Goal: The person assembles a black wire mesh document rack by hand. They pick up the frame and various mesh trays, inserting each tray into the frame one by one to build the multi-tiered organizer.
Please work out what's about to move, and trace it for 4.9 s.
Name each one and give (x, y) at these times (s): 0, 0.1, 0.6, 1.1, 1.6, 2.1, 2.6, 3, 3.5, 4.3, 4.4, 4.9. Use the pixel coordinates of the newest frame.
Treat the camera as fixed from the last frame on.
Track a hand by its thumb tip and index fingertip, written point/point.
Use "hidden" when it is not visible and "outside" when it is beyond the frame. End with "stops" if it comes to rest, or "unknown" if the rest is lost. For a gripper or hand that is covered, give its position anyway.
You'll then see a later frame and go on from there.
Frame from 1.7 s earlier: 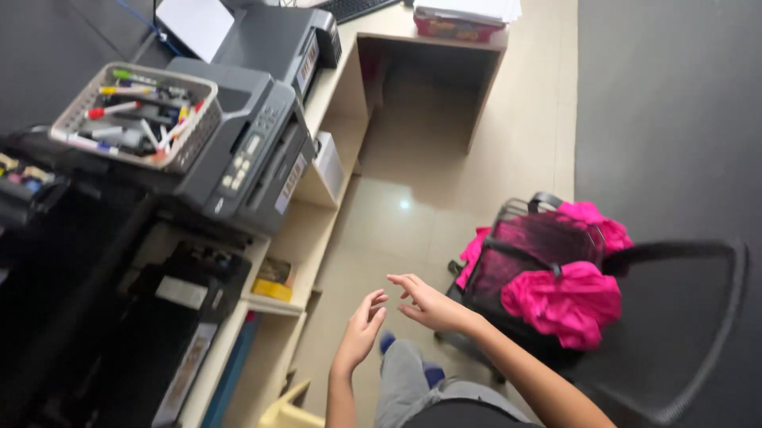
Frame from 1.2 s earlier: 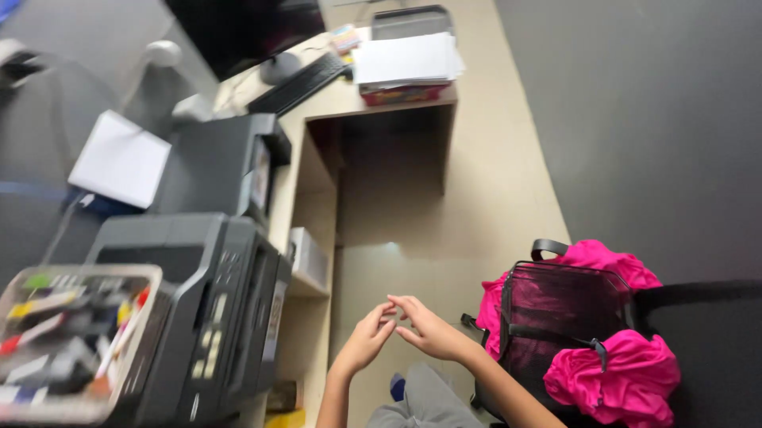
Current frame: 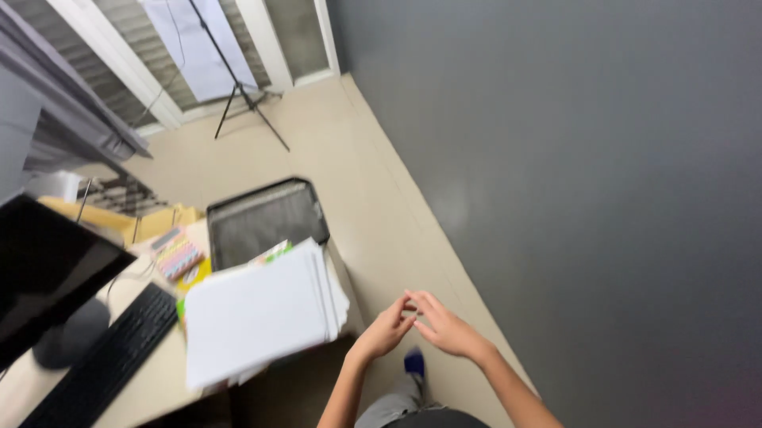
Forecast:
black wire rack frame: (125, 204) (125, 204) (125, 204) (125, 204) (125, 204) (125, 204) (161, 221) (150, 192) (186, 149) (180, 85) (177, 85) (194, 93)
stack of black mesh trays: (267, 222) (267, 222) (267, 222) (267, 222) (267, 222) (267, 222) (267, 222) (267, 222) (267, 222) (267, 222) (267, 222) (276, 269)
left hand: (413, 317)/(410, 293) (418, 278)/(417, 262) (415, 138)/(410, 133) (350, 115)/(340, 117) (264, 120)/(255, 126) (199, 153)/(192, 165) (184, 178)/(182, 184) (188, 174)/(178, 182) (197, 164)/(179, 168) (243, 167)/(239, 172) (266, 188)/(263, 194) (331, 246)/(334, 254)
right hand: (414, 325)/(405, 293) (418, 284)/(409, 256) (415, 132)/(404, 116) (350, 101)/(332, 92) (264, 112)/(242, 111) (191, 146)/(178, 155) (163, 198)/(161, 203) (177, 190)/(184, 197) (186, 155)/(187, 162) (196, 95)/(173, 89) (201, 93)/(179, 84) (225, 100)/(207, 92)

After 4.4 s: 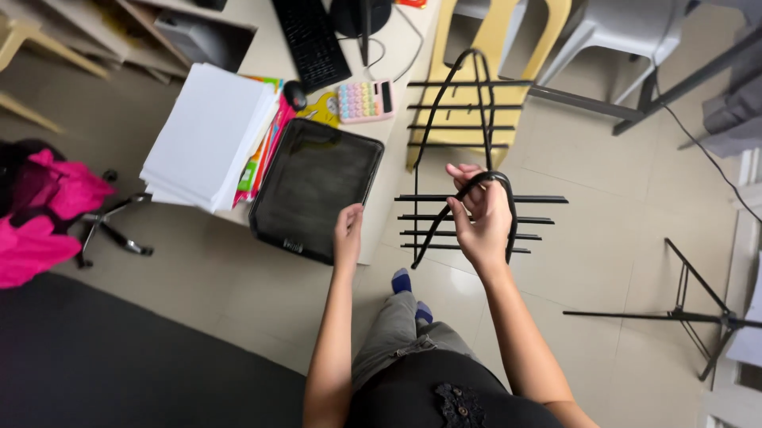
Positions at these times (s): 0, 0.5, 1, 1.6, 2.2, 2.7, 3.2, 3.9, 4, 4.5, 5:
black wire rack frame: (470, 172) (417, 188) (404, 197) (415, 223) (375, 186) (310, 123) (291, 118) (279, 115) (283, 116) (279, 110) (285, 135)
stack of black mesh trays: (317, 190) (331, 181) (326, 189) (324, 167) (283, 133) (210, 119) (208, 113) (226, 110) (230, 110) (214, 100) (190, 111)
black mesh tray: hidden hidden hidden hidden hidden hidden hidden hidden hidden (215, 98) (165, 105)
left hand: (360, 213)/(361, 208) (317, 242)/(319, 241) (316, 235)/(323, 242) (328, 208)/(334, 203) (283, 201)/(292, 191) (223, 182)/(226, 171) (214, 172)/(215, 159) (230, 170)/(245, 177) (232, 170)/(248, 182) (212, 162)/(228, 157) (172, 166)/(180, 170)
right hand: (450, 201)/(465, 176) (404, 226)/(411, 206) (387, 223)/(394, 204) (399, 223)/(409, 209) (353, 204)/(361, 185) (292, 155)/(295, 139) (274, 160)/(278, 146) (278, 178)/(280, 174) (285, 182)/(287, 177) (282, 189)/(301, 171) (222, 187)/(221, 169)

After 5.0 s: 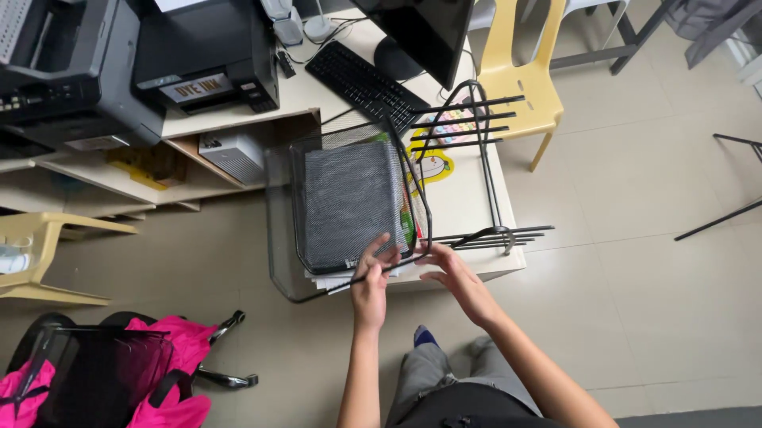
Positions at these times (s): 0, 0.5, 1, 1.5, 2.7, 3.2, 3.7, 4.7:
black mesh tray: (348, 208) (435, 173) (612, 187) (614, 124) (536, 120) (536, 121) (530, 125) (490, 133)
left hand: (376, 263)/(384, 263) (504, 303)/(510, 282) (550, 249)/(552, 238) (545, 157)/(532, 140) (544, 185)/(530, 183) (537, 185)/(528, 183) (526, 191)/(517, 189) (486, 192)/(463, 210)
right hand: (450, 257)/(424, 245) (559, 232)/(535, 206) (740, 231)/(697, 214) (733, 135)/(698, 130) (527, 56)/(532, 76) (527, 62)/(523, 82) (523, 66)/(511, 84) (483, 78)/(464, 79)

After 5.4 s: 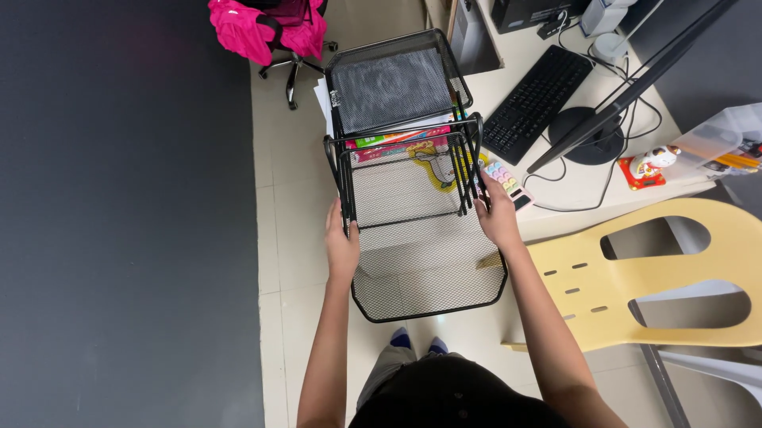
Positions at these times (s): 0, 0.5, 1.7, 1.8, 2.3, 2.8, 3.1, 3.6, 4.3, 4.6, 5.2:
black mesh tray: (423, 228) (419, 216) (415, 211) (416, 211) (417, 212) (418, 213) (416, 211) (415, 206) (417, 204) (414, 201) (413, 196)
left hand: (352, 221)/(337, 197) (348, 211)/(338, 197) (351, 194)/(333, 175) (350, 194)/(336, 177) (349, 193)/(334, 185) (349, 192)/(323, 161) (348, 188)/(322, 163) (348, 184)/(329, 173) (360, 202)/(330, 173) (353, 199)/(330, 175) (354, 195)/(332, 173)
right hand: (477, 200)/(484, 171) (473, 182)/(483, 172) (467, 176)/(484, 168) (468, 175)/(484, 166) (468, 174)/(486, 171) (467, 174)/(481, 137) (468, 168)/(483, 138) (463, 164)/(483, 153) (463, 193)/(484, 150) (462, 186)/(484, 149) (458, 194)/(476, 153)

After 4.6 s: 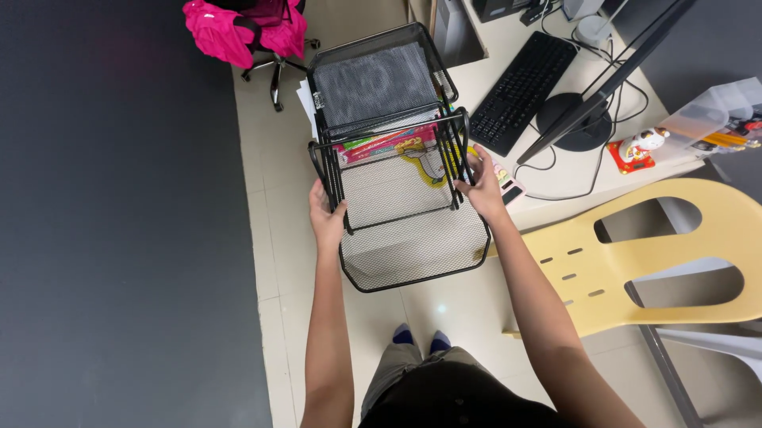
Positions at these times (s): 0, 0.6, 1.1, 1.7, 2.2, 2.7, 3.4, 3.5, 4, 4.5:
black wire rack frame: (391, 164) (391, 163) (396, 162) (396, 166) (391, 167) (398, 177) (380, 181) (382, 181) (390, 177) (389, 180)
black mesh tray: (406, 201) (404, 196) (407, 192) (405, 190) (402, 189) (405, 189) (388, 190) (389, 190) (397, 184) (396, 184)
left hand: (345, 201)/(321, 178) (345, 197)/(322, 176) (353, 202)/(327, 177) (351, 198)/(326, 179) (353, 208)/(323, 186) (352, 206)/(328, 193) (345, 222)/(315, 192) (347, 222)/(319, 193) (340, 207)/(316, 184) (339, 207)/(319, 188)
right hand: (454, 184)/(473, 146) (449, 192)/(465, 150) (458, 186)/(469, 151) (455, 182)/(468, 155) (453, 189)/(467, 153) (454, 187)/(469, 169) (435, 202)/(459, 157) (437, 202)/(460, 156) (448, 189)/(461, 156) (446, 186)/(457, 158)

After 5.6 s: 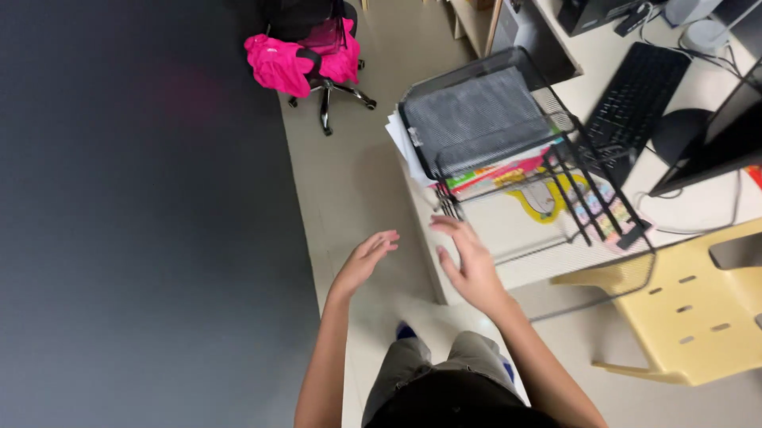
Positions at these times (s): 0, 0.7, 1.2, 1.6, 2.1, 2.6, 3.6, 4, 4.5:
black mesh tray labeled LONG: (479, 115) (479, 115) (479, 115) (483, 145) (472, 115) (500, 136) outside outside outside
left hand: (386, 242)/(395, 233) (386, 185)/(397, 185) (412, 144)/(414, 133) (416, 156)/(423, 148) (421, 118)/(440, 116) (414, 117)/(441, 114) outside outside outside
right hand: (441, 249)/(433, 225) (419, 198)/(424, 173) (412, 186)/(442, 153) (411, 189)/(433, 164) (429, 176)/(458, 166) (461, 249)/(506, 257) outside outside outside

